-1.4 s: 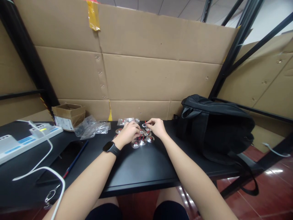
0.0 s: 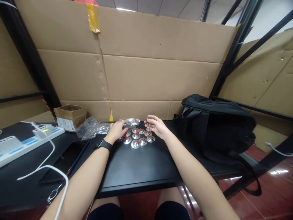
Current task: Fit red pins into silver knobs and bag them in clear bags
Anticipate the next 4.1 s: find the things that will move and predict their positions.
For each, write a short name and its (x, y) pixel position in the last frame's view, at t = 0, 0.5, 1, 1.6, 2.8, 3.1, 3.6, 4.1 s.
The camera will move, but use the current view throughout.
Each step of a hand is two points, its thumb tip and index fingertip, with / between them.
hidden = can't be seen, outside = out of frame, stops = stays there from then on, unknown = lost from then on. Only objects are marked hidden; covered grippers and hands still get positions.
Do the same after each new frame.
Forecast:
silver knob: (147, 123) (147, 123) (147, 123) (143, 124) (142, 125) (140, 127) (142, 126) (142, 125)
small clear bag: (123, 122) (123, 122) (124, 122) (135, 121) (138, 121) (142, 118) (141, 115) (142, 115)
left hand: (126, 128)/(127, 125) (128, 129)/(129, 127) (129, 128)/(130, 128) (131, 126)/(133, 124) (139, 123)/(137, 121) (137, 121)/(135, 120) (138, 120)/(138, 118) (139, 121)/(139, 121)
right hand: (147, 120)/(148, 117) (147, 121)/(146, 117) (147, 122)/(146, 117) (141, 127)/(141, 120) (140, 126)/(142, 121) (139, 132)/(136, 122) (140, 129)/(138, 117) (139, 123)/(141, 121)

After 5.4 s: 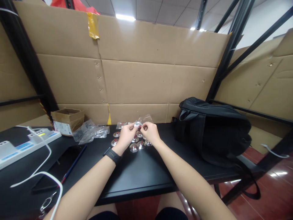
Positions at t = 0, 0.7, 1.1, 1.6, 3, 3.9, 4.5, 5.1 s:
silver knob: (138, 125) (137, 128) (136, 127) (140, 126) (136, 125) (143, 124) stops
small clear bag: (144, 120) (137, 126) (137, 126) (142, 123) (136, 125) (143, 124) stops
left hand: (140, 126)/(141, 124) (136, 125)/(135, 124) (133, 121)/(132, 118) (141, 130)/(140, 123) (134, 123)/(135, 123) (110, 132)/(115, 130) (105, 135)/(102, 129) (116, 123)/(117, 121)
right hand: (142, 128)/(141, 129) (141, 129)/(141, 129) (142, 128)/(142, 124) (147, 121)/(148, 120) (138, 129)/(139, 126) (142, 124)/(140, 123) (118, 130)/(116, 131) (147, 125)/(145, 125)

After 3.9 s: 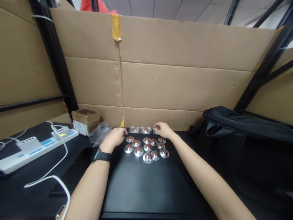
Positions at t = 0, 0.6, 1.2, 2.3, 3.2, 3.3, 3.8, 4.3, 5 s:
silver knob: (136, 144) (136, 144) (136, 144) (143, 139) (156, 138) (158, 138) (160, 138) (164, 140) (167, 138)
red pin: hidden hidden hidden (167, 133) (160, 137) (160, 136) (163, 139) (165, 140) (169, 138)
small clear bag: hidden hidden hidden (124, 133) (124, 133) (124, 133) (124, 133) (123, 133) (135, 131)
left hand: (123, 136)/(128, 135) (118, 138)/(115, 132) (130, 127)/(131, 125) (145, 137)/(145, 139) (158, 136)/(157, 139) (158, 137)/(158, 140) (157, 139)/(157, 141) (142, 134)/(141, 133) (133, 125)/(133, 122)
right hand: (156, 131)/(154, 129) (131, 135)/(129, 136) (163, 133)/(161, 134) (169, 135)/(166, 134) (164, 136)/(162, 136) (163, 137)/(159, 135) (160, 141)/(158, 133) (159, 145)/(159, 135) (162, 142)/(163, 132)

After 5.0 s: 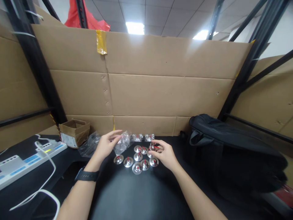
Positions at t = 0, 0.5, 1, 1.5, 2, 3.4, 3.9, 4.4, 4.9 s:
silver knob: (154, 147) (154, 149) (161, 195) (148, 212) (137, 207) (131, 183) (128, 185) (129, 199) (130, 195)
red pin: (156, 148) (159, 149) (164, 194) (149, 210) (136, 203) (131, 181) (127, 184) (129, 197) (130, 194)
small clear bag: (122, 143) (140, 185) (140, 190) (132, 197) (129, 190) (128, 194) (125, 200) (129, 197) (130, 194)
left hand: (121, 136)/(122, 132) (140, 163)/(142, 160) (143, 202)/(144, 195) (132, 202)/(134, 200) (131, 199)/(134, 198) (126, 209)/(131, 188) (111, 209)/(122, 198) (121, 204)/(123, 200) (124, 203)/(130, 188)
right hand: (150, 152)/(151, 142) (152, 155)/(154, 146) (158, 205)/(159, 189) (143, 219)/(143, 208) (138, 217)/(136, 201) (134, 187)/(133, 181) (139, 209)/(132, 200) (141, 197)/(139, 195) (141, 206)/(133, 191)

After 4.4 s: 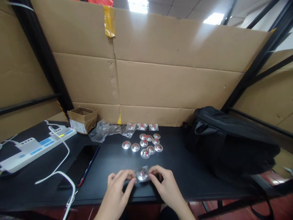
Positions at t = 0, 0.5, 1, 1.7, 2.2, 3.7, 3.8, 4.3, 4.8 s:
silver knob: (142, 175) (142, 173) (146, 171) (164, 128) stops
red pin: (142, 174) (142, 171) (145, 171) (164, 127) stops
small clear bag: (141, 174) (142, 171) (144, 171) (164, 128) stops
silver knob: (135, 147) (135, 147) (135, 147) (135, 147) (135, 147) (141, 138) (144, 137) (143, 139) (136, 147)
red pin: hidden hidden hidden hidden hidden (146, 136) (148, 136) (146, 139) (132, 148)
small clear bag: hidden hidden hidden (114, 129) (117, 128) (118, 154) (118, 154) (118, 154) (121, 153)
left hand: (134, 180)/(134, 176) (135, 178)/(140, 168) (140, 177)/(140, 178) (125, 149)/(126, 147) (123, 130)/(120, 129) (137, 137)/(138, 139) (139, 135)/(139, 137) (139, 139)/(139, 140) (124, 147)/(125, 148)
right hand: (151, 175)/(149, 173) (151, 181)/(144, 170) (147, 181)/(145, 172) (166, 129)/(167, 126) (170, 138)/(169, 133) (148, 135)/(147, 137) (150, 135)/(149, 137) (144, 138)/(142, 136) (136, 155)/(134, 140)

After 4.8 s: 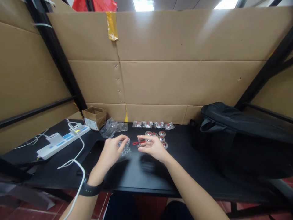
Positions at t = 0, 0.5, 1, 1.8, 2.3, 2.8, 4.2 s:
silver knob: (140, 143) (136, 161) (141, 159) (134, 159) (134, 157) stops
red pin: (136, 144) (138, 158) (139, 155) (134, 157) (133, 154) (132, 152) (139, 160)
left hand: (128, 143)/(129, 144) (128, 164)/(131, 160) (131, 170)/(137, 162) (130, 171)/(137, 164) (130, 171)/(137, 163) (129, 171)/(135, 162) (128, 170)/(134, 163)
right hand: (139, 151)/(138, 137) (135, 168)/(135, 158) (139, 164)/(141, 164) (140, 160)/(137, 161) (137, 160)/(137, 157) (133, 160)/(132, 153) (139, 165)/(134, 160)

